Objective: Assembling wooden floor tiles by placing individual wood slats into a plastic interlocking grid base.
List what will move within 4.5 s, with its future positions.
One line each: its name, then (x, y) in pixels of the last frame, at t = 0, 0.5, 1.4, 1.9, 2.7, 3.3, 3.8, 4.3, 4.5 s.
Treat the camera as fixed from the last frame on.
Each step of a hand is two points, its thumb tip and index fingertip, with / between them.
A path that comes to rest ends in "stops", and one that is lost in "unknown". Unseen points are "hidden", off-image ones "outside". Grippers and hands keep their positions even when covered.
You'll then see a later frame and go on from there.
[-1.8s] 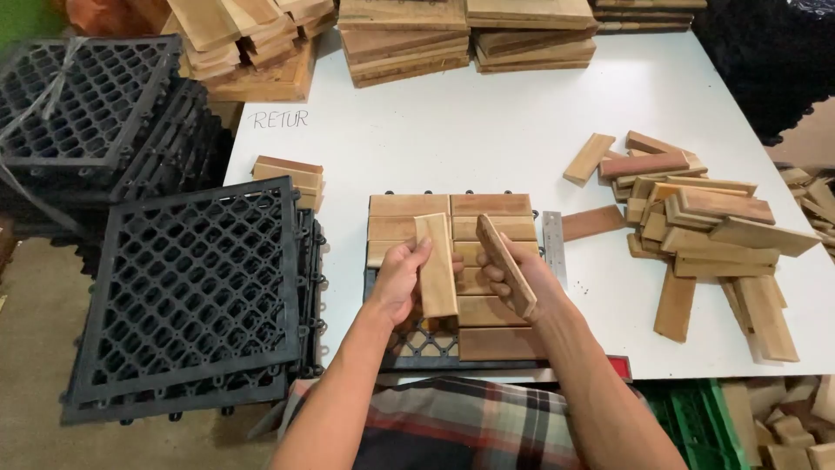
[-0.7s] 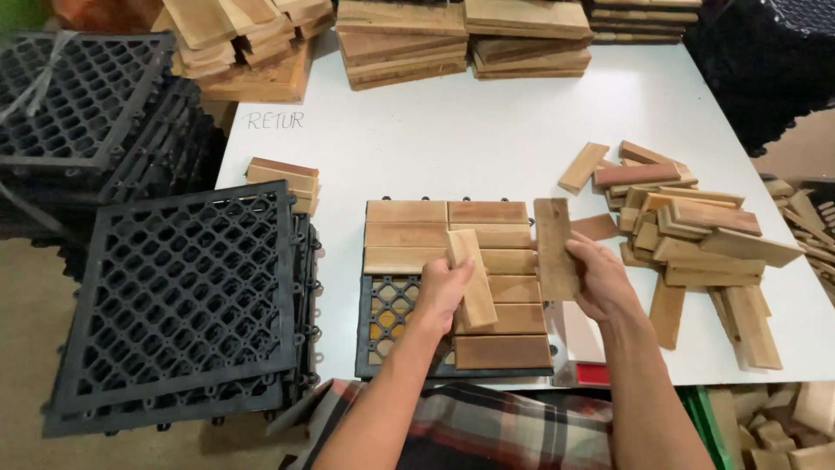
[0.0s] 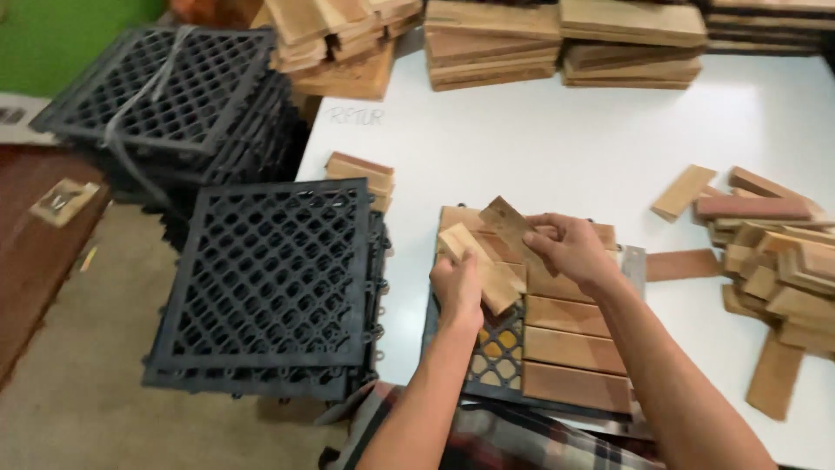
pale wooden slat: (480, 268) (442, 239) (525, 283) (504, 293) (476, 300) (485, 300) (474, 299) stops
dark stained wooden slat: (519, 235) (389, 171) (371, 185) stops
golden-brown wooden slat: (775, 375) (775, 375) (775, 375) (775, 375) (775, 375) (775, 375) (775, 375) (786, 367) (786, 361)
left hand: (473, 250)/(469, 253) (436, 241)/(433, 234) (483, 274)/(476, 261) (456, 288)/(452, 271) (433, 296)/(433, 293) (485, 322)/(477, 257) (539, 311)/(522, 258) (716, 336)/(715, 301) (661, 273)/(664, 246)
right hand: (527, 240)/(528, 225) (402, 164)/(413, 153) (556, 300)/(571, 277) (547, 298)/(562, 270) (510, 324)/(518, 297) (515, 323)/(528, 278) (535, 324)/(539, 286) (760, 366)/(793, 365) (744, 376)/(781, 371)

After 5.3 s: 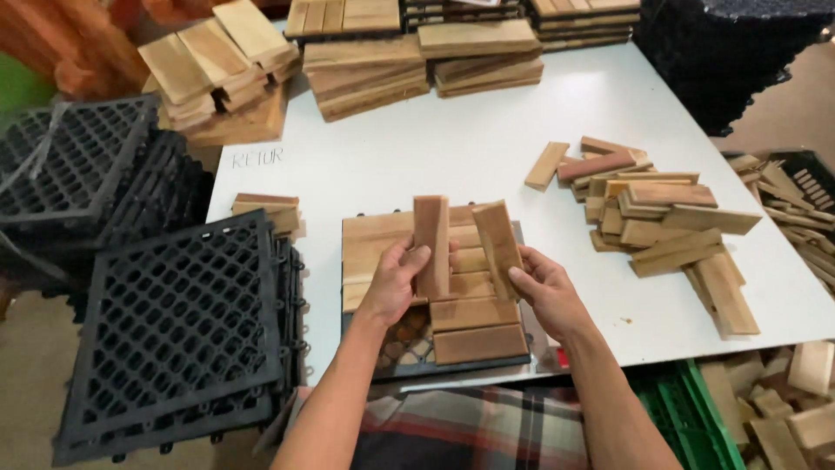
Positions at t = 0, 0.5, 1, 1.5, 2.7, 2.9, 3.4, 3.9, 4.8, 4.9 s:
reddish-brown slat with pale edge: (431, 247) (384, 263) (359, 267) (330, 283) (381, 257) (401, 250) (388, 271) (388, 360) (380, 357) (380, 358)
golden-brown wooden slat: (500, 248) (446, 267) (416, 280) (374, 320) (384, 318) stops
left hand: (430, 247)/(437, 231) (409, 266)/(397, 244) (398, 268)/(380, 260) (343, 281)/(335, 286) (394, 267)/(395, 242) (412, 263)/(410, 240) (381, 264)/(369, 240) (363, 355)/(353, 361) (365, 346)/(330, 312) (391, 350)/(352, 316)
right hand: (511, 271)/(501, 248) (464, 286)/(455, 260) (421, 317)/(433, 274) (397, 344)/(387, 306) (425, 271)/(420, 249) (416, 272)/(415, 245) (418, 281)/(421, 252) (422, 383)/(415, 341) (424, 367)/(425, 339) (423, 366)/(424, 341)

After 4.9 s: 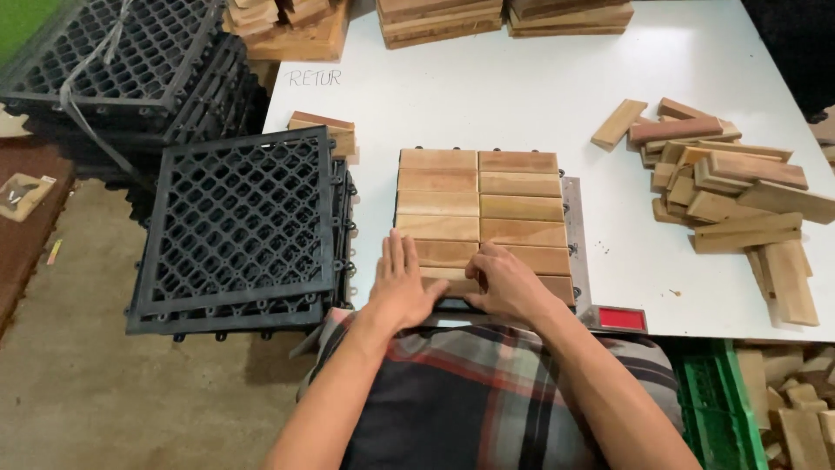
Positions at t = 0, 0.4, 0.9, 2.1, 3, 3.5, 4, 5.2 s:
metal try square with red handle: (577, 249) (577, 249) (577, 249) (577, 249) (630, 236) (525, 219) (525, 209) (505, 205)
left hand: (446, 279)/(409, 243) (479, 244)/(451, 199) (487, 183)/(464, 148) (577, 228)/(561, 193) (625, 163)/(615, 138) (519, 145)/(524, 130) (519, 146)/(525, 127) (498, 130)/(514, 111)
right hand: (468, 302)/(473, 280) (482, 248)/(508, 213) (490, 184)/(509, 158) (598, 266)/(626, 261) (704, 295)/(683, 289) (552, 291)/(561, 271) (537, 294)/(539, 279) (509, 299)/(531, 286)

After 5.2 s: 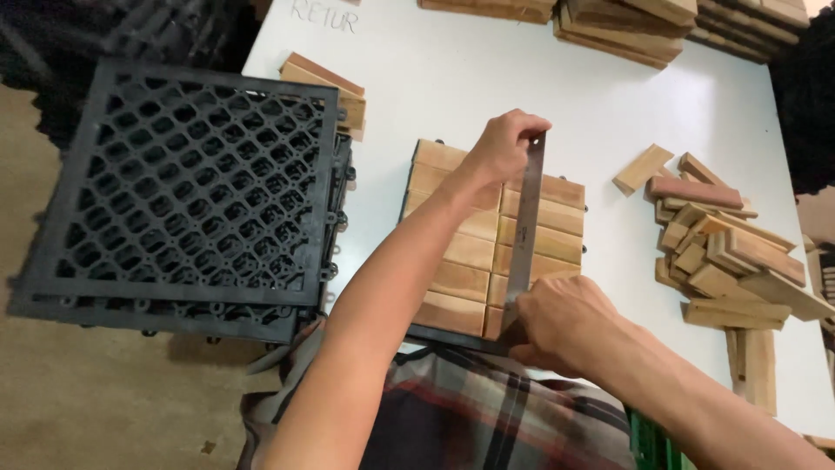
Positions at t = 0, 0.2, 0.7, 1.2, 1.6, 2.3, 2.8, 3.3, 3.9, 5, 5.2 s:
metal try square with red handle: (524, 235) (471, 227) (468, 229) (472, 230) (472, 229) (601, 260) (610, 276) stops
black plastic grid base: (193, 185) (193, 185) (193, 185) (193, 185) (193, 185) (193, 185) (193, 185) (193, 185) (198, 183) (445, 136) (517, 200)
left hand: (525, 141)/(549, 125) (462, 132)/(486, 125) (452, 157)/(479, 133) (456, 159)/(479, 126) (455, 158)/(479, 127) (421, 218)/(392, 215) (418, 219)/(390, 214) (426, 220)/(391, 218) (336, 199)/(265, 179) (337, 188)/(336, 186) (412, 139)/(343, 111)
right hand: (518, 352)/(544, 340) (469, 345)/(485, 323) (469, 324)/(484, 326) (471, 343)/(489, 318) (468, 339)/(479, 327) (597, 336)/(609, 332) (575, 272)/(581, 259) (554, 277)/(582, 263) (514, 265)/(529, 237) (570, 199)/(564, 188) (662, 234)/(659, 225)

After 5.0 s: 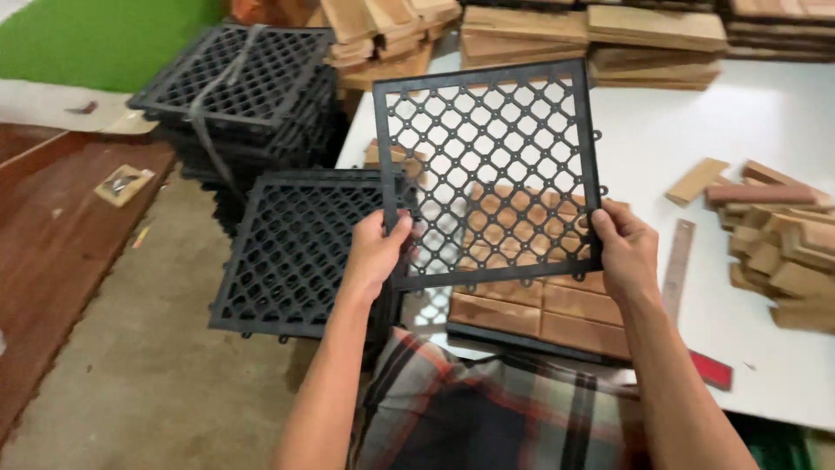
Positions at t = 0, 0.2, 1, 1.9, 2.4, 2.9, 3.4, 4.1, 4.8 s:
black plastic grid base: (488, 175) (562, 219) (540, 266) (544, 268) (550, 266) (553, 259) stops
dark red wooden slat: (759, 195) (759, 195) (759, 195) (759, 195) (759, 195) (759, 195) (759, 195) (759, 195) (722, 221)
orange wooden slat: hidden hidden (827, 219) (827, 219) (827, 219) (827, 219) (827, 219) (782, 236) (742, 276)
bunch of loose wooden slats: (789, 258) (789, 258) (789, 258) (789, 258) (789, 258) (789, 258) (804, 267) (752, 261) (734, 288)
left hand: (407, 217)/(406, 218) (456, 175)/(408, 165) (448, 224)/(448, 225) (469, 242)/(465, 234) (499, 235)/(459, 215) (759, 292)/(745, 252) (766, 271)/(794, 228) (742, 215)/(723, 178) (723, 263)/(694, 208)
right hand: (603, 210)/(597, 202) (699, 230)/(694, 223) (638, 285)/(642, 274) (633, 285)/(632, 282) (643, 277)/(646, 277) outside (821, 288)/outside (810, 205)/outside (755, 253)/(784, 243)

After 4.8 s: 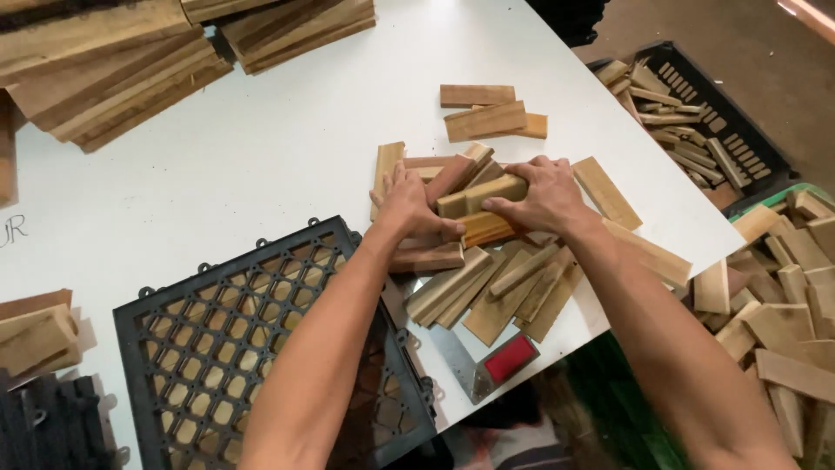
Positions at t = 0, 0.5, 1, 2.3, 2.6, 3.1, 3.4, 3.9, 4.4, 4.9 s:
dark red wooden slat: (446, 179) (458, 216) (432, 246) (269, 330) (271, 334) (266, 341) (268, 340) (249, 331) (265, 325) (306, 307)
orange wooden slat: (491, 227) (494, 247) (506, 244) (324, 302) (325, 268) (291, 253) (294, 250) (266, 272) stops
bunch of loose wooden slats: (489, 245) (489, 264) (483, 268) stops
left hand: (463, 234)/(416, 177) (459, 260)/(432, 215) (445, 259)/(439, 280) (255, 326)/(251, 312) (263, 329)/(257, 314) (263, 338)/(254, 324) (264, 334)/(260, 323) (169, 358)/(145, 331) (197, 366)/(165, 336) (249, 340)/(239, 320)
right hand: (484, 206)/(505, 173) (494, 279)/(492, 233) (510, 255)/(513, 240) (307, 337)/(328, 275) (310, 290)/(335, 255) (299, 272)/(279, 243) (297, 273)/(285, 234) (288, 334)/(300, 287) (319, 313)/(324, 283) (346, 296)/(364, 284)

